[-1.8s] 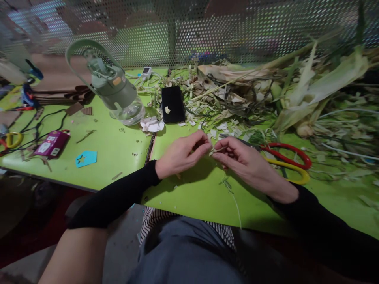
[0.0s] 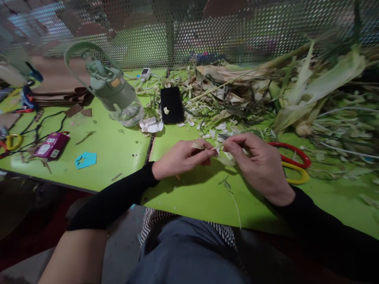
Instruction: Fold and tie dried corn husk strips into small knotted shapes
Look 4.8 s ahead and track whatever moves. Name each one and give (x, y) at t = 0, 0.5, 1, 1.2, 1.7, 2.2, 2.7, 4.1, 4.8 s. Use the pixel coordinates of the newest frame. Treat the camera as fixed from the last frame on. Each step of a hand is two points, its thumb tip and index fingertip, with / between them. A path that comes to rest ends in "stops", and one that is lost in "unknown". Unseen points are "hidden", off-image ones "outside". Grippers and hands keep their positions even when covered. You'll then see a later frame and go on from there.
pale knotted corn husk strips: (217, 151) (209, 147) (208, 154) (203, 157) (215, 162) (217, 166) (212, 149) (216, 150) (215, 152)
left hand: (221, 152)/(213, 158) (218, 146)/(210, 149) (215, 159)/(215, 157) (214, 164)/(215, 160) (217, 167)/(215, 167) (219, 168)/(216, 175) (220, 148)/(213, 153) (215, 149)/(211, 152) (213, 154)/(212, 157)
right hand: (223, 142)/(224, 146) (210, 155)/(220, 167) (208, 156)/(204, 147) (204, 159)/(200, 157) (212, 148)/(216, 152) (213, 148)/(215, 151) (215, 149)/(220, 157) (214, 144)/(222, 154) (212, 146)/(217, 149)

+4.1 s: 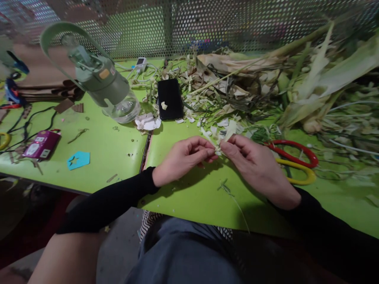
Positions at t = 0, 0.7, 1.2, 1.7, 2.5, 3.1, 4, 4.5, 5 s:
left hand: (217, 148)/(213, 151) (215, 154)/(213, 156) (216, 160)/(212, 165) (228, 160)/(215, 158) (213, 144)/(211, 147) (218, 151)/(211, 147) (227, 163)/(215, 161) (221, 150)/(217, 157) (215, 147)/(210, 150)
right hand: (216, 143)/(224, 153) (213, 145)/(219, 148) (218, 143)/(225, 149) (218, 140)/(210, 147) (211, 148)/(213, 156) (213, 147)/(214, 153) (214, 144)/(221, 151) (218, 139)/(221, 151) (215, 145)/(216, 152)

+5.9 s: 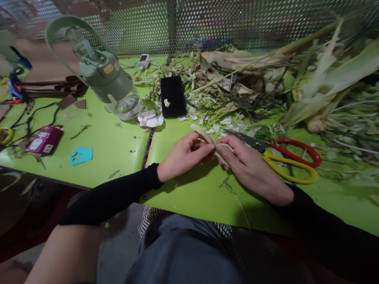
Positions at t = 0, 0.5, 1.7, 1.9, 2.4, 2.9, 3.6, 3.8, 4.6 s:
pale knotted corn husk strips: (214, 147) (216, 148) (215, 146) (216, 148) (213, 144) (215, 147) (216, 144) (216, 144) (212, 139)
left hand: (219, 144)/(210, 145) (220, 140)/(215, 150) (219, 146)/(217, 144) (219, 144)/(215, 150) (211, 140)/(216, 146) (218, 147)/(214, 147) (205, 133)/(220, 140) (211, 139)/(218, 140) (210, 137)/(209, 137)
right hand: (213, 143)/(215, 151) (219, 139)/(221, 149) (215, 142)/(218, 150) (217, 140)/(226, 147) (221, 136)/(226, 149) (211, 161)/(227, 171) (232, 133)/(230, 135) (225, 136)/(223, 140) (224, 137)/(222, 146)

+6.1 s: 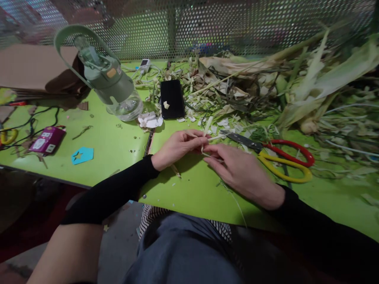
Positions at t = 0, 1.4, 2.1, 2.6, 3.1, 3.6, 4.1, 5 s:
pale knotted corn husk strips: (205, 142) (206, 148) (210, 143) (212, 144) (215, 150) (213, 149) (207, 148) (213, 148)
left hand: (213, 137)/(208, 144) (216, 150)/(208, 150) (221, 146)/(211, 151) (211, 145)/(208, 149) (208, 154)/(210, 155) (206, 152)/(209, 152) (211, 157)/(213, 156) (214, 152)/(215, 156)
right hand: (205, 156)/(203, 155) (212, 155)/(201, 155) (213, 145)/(214, 142) (219, 141)/(220, 138) (223, 146)/(225, 141) (216, 149)/(218, 151) (207, 158)/(207, 158) (213, 147)/(212, 142)

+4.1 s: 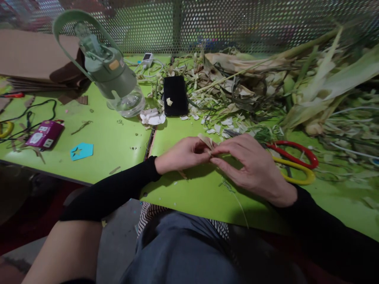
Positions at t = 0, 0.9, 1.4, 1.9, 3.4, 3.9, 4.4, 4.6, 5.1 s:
pale knotted corn husk strips: (211, 148) (217, 148) (219, 147) (218, 153) (215, 153) (215, 151) (216, 153) (218, 150) (221, 149)
left hand: (215, 156)/(216, 156) (217, 152)/(218, 156) (219, 152)/(218, 154) (219, 154)/(217, 153) (217, 156)/(218, 155) (214, 149)/(218, 151) (219, 155)/(218, 153) (217, 150)/(219, 148) (222, 149)/(224, 139)
right hand: (211, 157)/(211, 157) (217, 147)/(216, 141) (222, 146)/(213, 141) (219, 149)/(215, 150) (219, 154)/(218, 156) (219, 152)/(214, 154) (219, 151)/(214, 153) (221, 149)/(220, 149) (221, 143)/(223, 142)

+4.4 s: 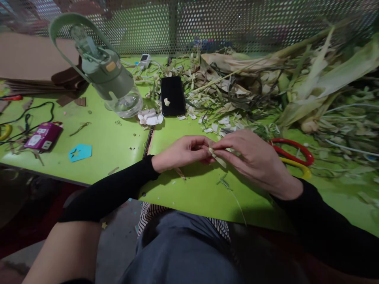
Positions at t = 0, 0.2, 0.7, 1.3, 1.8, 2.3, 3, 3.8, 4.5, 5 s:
pale knotted corn husk strips: (213, 151) (214, 148) (218, 147) (225, 147) (217, 150) (219, 153) (213, 152) (214, 149) (220, 149) (221, 151)
left hand: (216, 153)/(215, 152) (214, 148)/(216, 147) (219, 147)/(221, 138) (215, 149)/(216, 140) (227, 157)/(216, 159) (223, 162)/(219, 166) (217, 155)/(218, 149) (216, 143)/(210, 144) (218, 144)/(212, 147) (225, 147)/(214, 150)
right hand: (216, 150)/(211, 151) (218, 147)/(217, 147) (218, 141)/(220, 140) (228, 135)/(227, 144) (216, 141)/(217, 148) (225, 135)/(226, 141) (212, 146)/(215, 143) (217, 140)/(215, 145) (223, 137)/(221, 143) (224, 141)/(220, 147)

